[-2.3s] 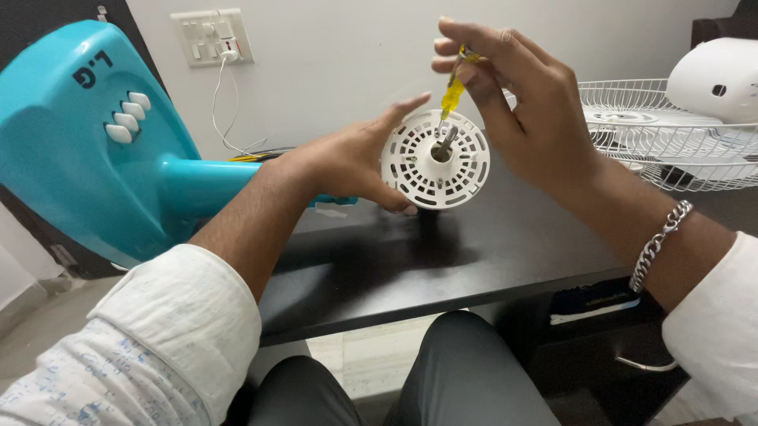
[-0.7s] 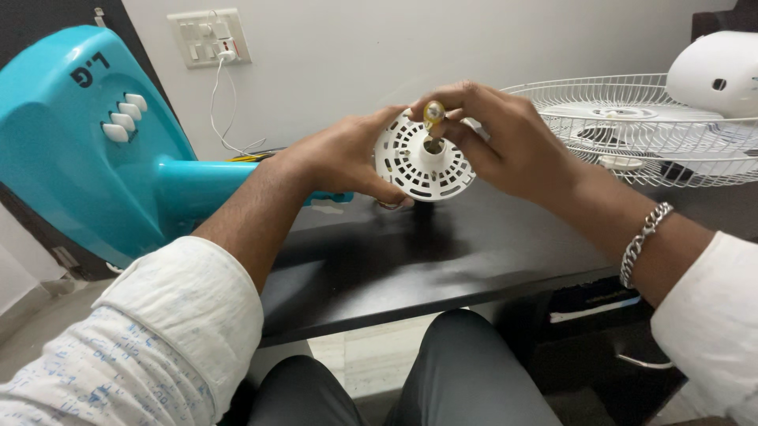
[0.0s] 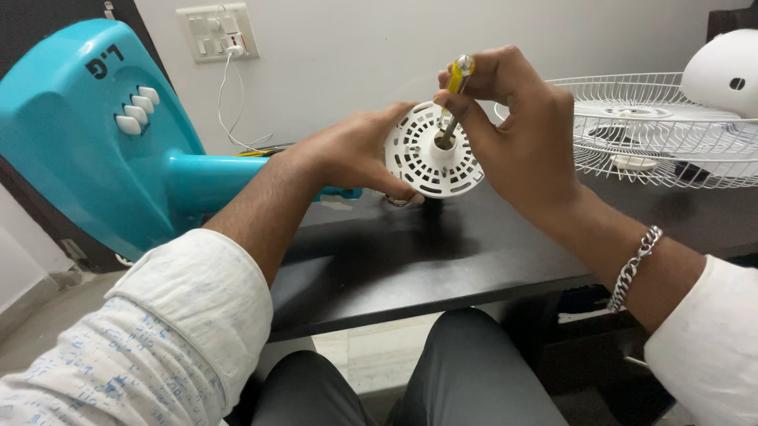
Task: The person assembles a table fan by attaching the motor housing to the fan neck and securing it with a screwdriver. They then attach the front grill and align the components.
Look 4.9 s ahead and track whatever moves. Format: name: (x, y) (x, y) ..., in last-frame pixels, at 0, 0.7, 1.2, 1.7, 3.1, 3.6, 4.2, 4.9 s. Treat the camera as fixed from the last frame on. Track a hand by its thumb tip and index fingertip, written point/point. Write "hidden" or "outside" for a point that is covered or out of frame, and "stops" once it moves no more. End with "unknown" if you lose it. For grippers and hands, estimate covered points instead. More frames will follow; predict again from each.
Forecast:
yellow screwdriver: (452, 90) (528, 132) (492, 146) (486, 146) (449, 127) (453, 128) (454, 128) (455, 136)
right hand: (443, 94)/(462, 75) (521, 125)/(552, 101) (494, 154)/(505, 117) (487, 150)/(497, 117) (455, 123)/(432, 68) (465, 123)/(442, 75) (469, 115)/(446, 86) (443, 144)/(440, 103)

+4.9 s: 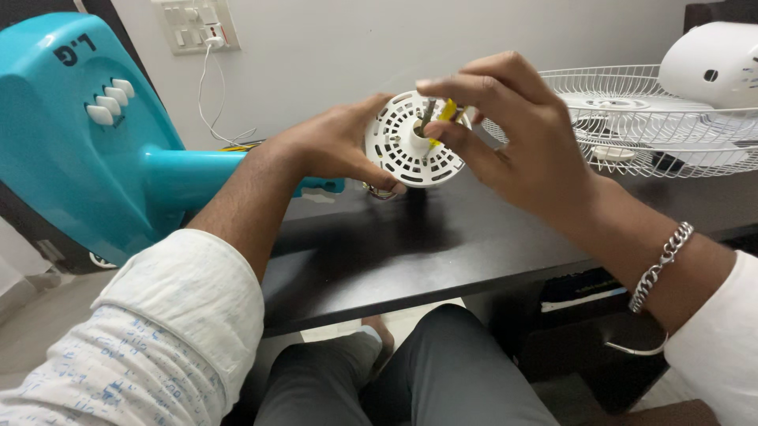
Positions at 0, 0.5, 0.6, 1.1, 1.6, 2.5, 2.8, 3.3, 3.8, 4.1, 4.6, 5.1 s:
yellow screwdriver: (441, 125) (438, 128) (440, 126) (447, 122) (441, 130) (428, 143) (431, 133) (442, 119) (439, 121) (437, 119) (431, 113) (420, 59)
right hand: (429, 134)/(424, 91) (440, 126)/(425, 89) (439, 124)/(430, 89) (435, 136)/(431, 87) (440, 130)/(429, 87) (413, 154)/(409, 124) (421, 144)/(417, 113) (450, 105)/(433, 65) (442, 101)/(428, 72) (444, 114)/(434, 76) (423, 105)/(434, 69) (441, 28)/(440, 9)

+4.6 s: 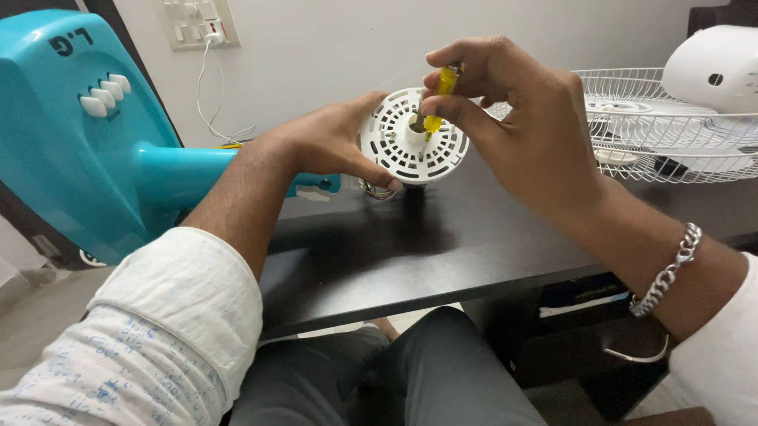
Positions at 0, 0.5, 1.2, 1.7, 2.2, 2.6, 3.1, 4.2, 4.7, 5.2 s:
yellow screwdriver: (436, 111) (426, 56) (427, 67) (419, 72) (407, 81) (412, 99) (413, 104) (407, 83) (416, 77) (407, 82)
left hand: (388, 193)/(395, 106) (394, 187)/(402, 107) (398, 188)/(401, 113) (401, 186)/(407, 111) (399, 189)/(399, 114) (399, 189)/(405, 105) (397, 185)/(407, 97) (399, 190)/(403, 117) (399, 193)/(402, 111) (402, 189)/(408, 118)
right hand: (427, 102)/(440, 66) (448, 23)/(447, 4) (416, 60)/outside (411, 61)/(425, 4) (419, 44)/(401, 26) (396, 91)/(392, 58) (408, 88)/(399, 60) (405, 59)/(381, 31) (420, 52)/(401, 6) (417, 60)/(391, 36)

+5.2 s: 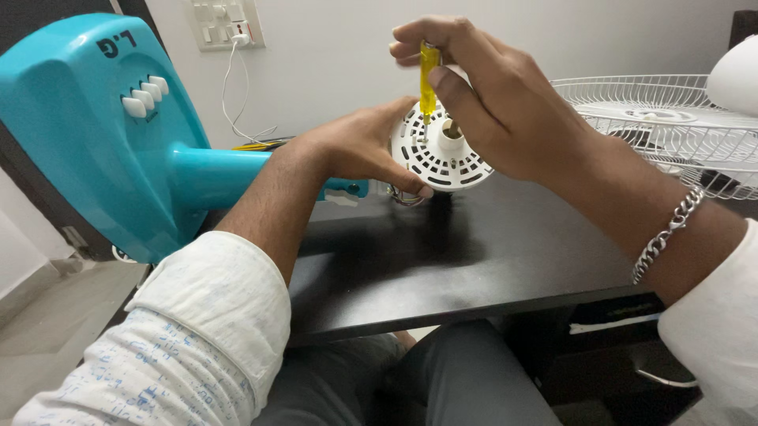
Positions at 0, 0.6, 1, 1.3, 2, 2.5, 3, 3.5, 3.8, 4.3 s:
teal table fan body with motor: (237, 176) (236, 175) (237, 176) (236, 177) (236, 177) (233, 178) (221, 174) (209, 175) (203, 166) (240, 191)
yellow screwdriver: (428, 92) (416, 99) (431, 89) (428, 85) (427, 85) (436, 82) (564, 125) (535, 198) (519, 182) (475, 126)
left hand: (418, 197)/(426, 126) (417, 195)/(429, 115) (417, 194)/(424, 120) (418, 197)/(427, 119) (416, 197)/(423, 119) (418, 200)/(423, 114) (408, 192)/(408, 92) (401, 179)/(383, 98) (392, 159)/(363, 105) (321, 202)/(292, 172)
right hand: (438, 70)/(413, 46) (419, 111)/(392, 72) (427, 81)/(424, 33) (414, 85)/outside (421, 82)/(420, 40) (423, 73)/(441, 25) (603, 81)/(573, 84) (536, 163)/(532, 176) (472, 190)/(501, 158) (431, 177)/(455, 109)

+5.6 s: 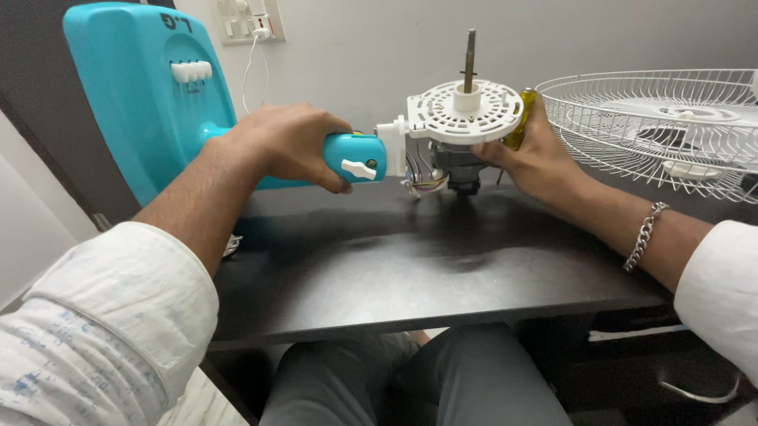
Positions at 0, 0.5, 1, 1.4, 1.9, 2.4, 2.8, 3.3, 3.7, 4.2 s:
teal table fan body with motor: (267, 163) (263, 139) (252, 107) (337, 51) (432, 81) (478, 124) (474, 137) (481, 135) (454, 146) (437, 149)
yellow screwdriver: (516, 130) (534, 114) (554, 117) (561, 139) (573, 178) (546, 150) (521, 165) (515, 158) (483, 175) (516, 188)
left hand: (338, 200)/(345, 149) (340, 160)/(340, 133) (347, 123)/(348, 95) (395, 86)/(397, 54) (427, 87)/(448, 62) (454, 150)/(504, 91) (424, 115)/(434, 82) (397, 273)/(433, 169) (303, 228)/(341, 143) (249, 205)/(285, 124)
right hand: (473, 146)/(504, 95) (475, 181)/(506, 101) (571, 89)/(510, 104) (509, 136)/(471, 159) (562, 126)/(463, 125) (486, 119)/(464, 128) (479, 142)/(466, 152) (491, 135)/(481, 143) (450, 157)/(449, 143) (497, 150)/(481, 171)

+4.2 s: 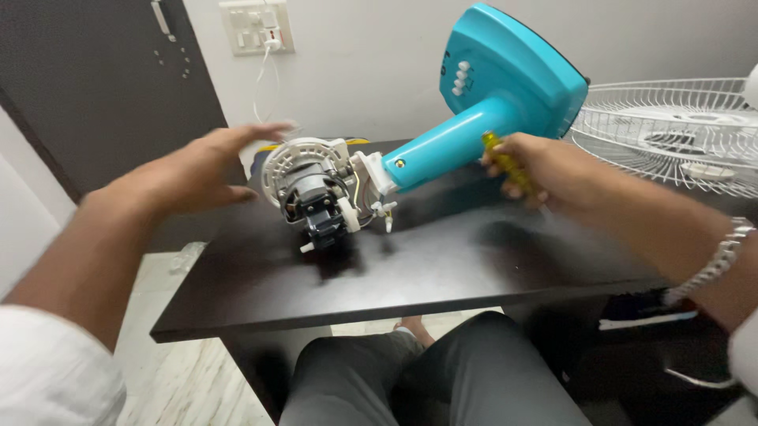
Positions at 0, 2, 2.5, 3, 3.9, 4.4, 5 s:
teal table fan body with motor: (444, 146) (444, 146) (444, 146) (444, 146) (454, 121) (456, 108) (445, 115)
yellow screwdriver: (514, 173) (590, 191) stops
white plastic motor cover: (752, 89) (752, 89) (752, 89) (595, 59) (461, 205) (443, 182) (385, 192)
left hand: (258, 200)/(293, 121) (266, 101)/(249, 91) (253, 134)/(233, 123) (280, 146)/(262, 140) (290, 134)/(309, 167) (293, 132)/(310, 168) (299, 133)/(313, 168)

